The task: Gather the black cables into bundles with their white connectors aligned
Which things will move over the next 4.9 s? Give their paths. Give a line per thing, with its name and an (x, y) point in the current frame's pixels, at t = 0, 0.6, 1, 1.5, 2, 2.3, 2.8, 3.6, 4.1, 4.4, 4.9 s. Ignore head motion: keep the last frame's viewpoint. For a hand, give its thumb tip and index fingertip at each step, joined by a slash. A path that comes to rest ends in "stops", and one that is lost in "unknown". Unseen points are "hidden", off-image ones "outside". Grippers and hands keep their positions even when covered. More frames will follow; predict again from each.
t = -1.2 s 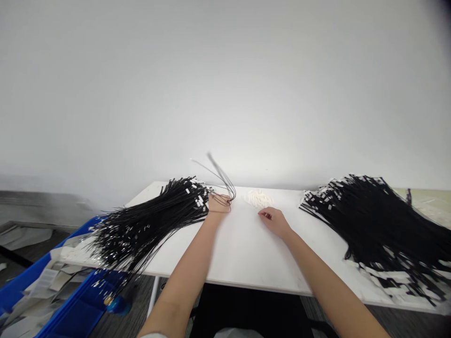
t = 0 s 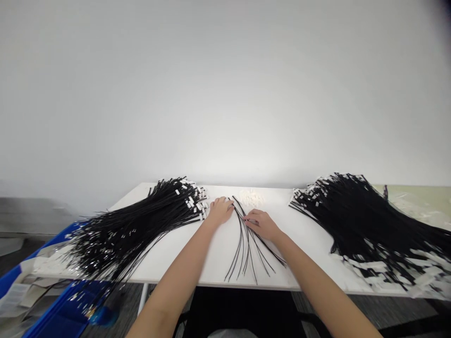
small bunch of black cables: (247, 238) (242, 239) (241, 246) (242, 247) (255, 249) (245, 255) (246, 255) (214, 249) (244, 247) (244, 247) (245, 256)
left hand: (233, 206)/(234, 202) (228, 206)/(228, 205) (223, 208)/(229, 202) (223, 205)/(229, 204) (240, 204)/(235, 203) (242, 207)/(239, 204) (243, 208)/(241, 202) (244, 213)/(246, 206) (243, 207)/(242, 207) (242, 207)/(241, 207) (241, 211)/(241, 210)
right hand: (247, 222)/(243, 219) (247, 222)/(243, 221) (248, 221)/(245, 220) (248, 220)/(246, 220) (251, 215)/(245, 215) (250, 220)/(240, 217) (246, 221)/(245, 224) (259, 211)/(262, 215) (263, 205)/(261, 208) (259, 211)/(256, 204) (259, 211)/(256, 207)

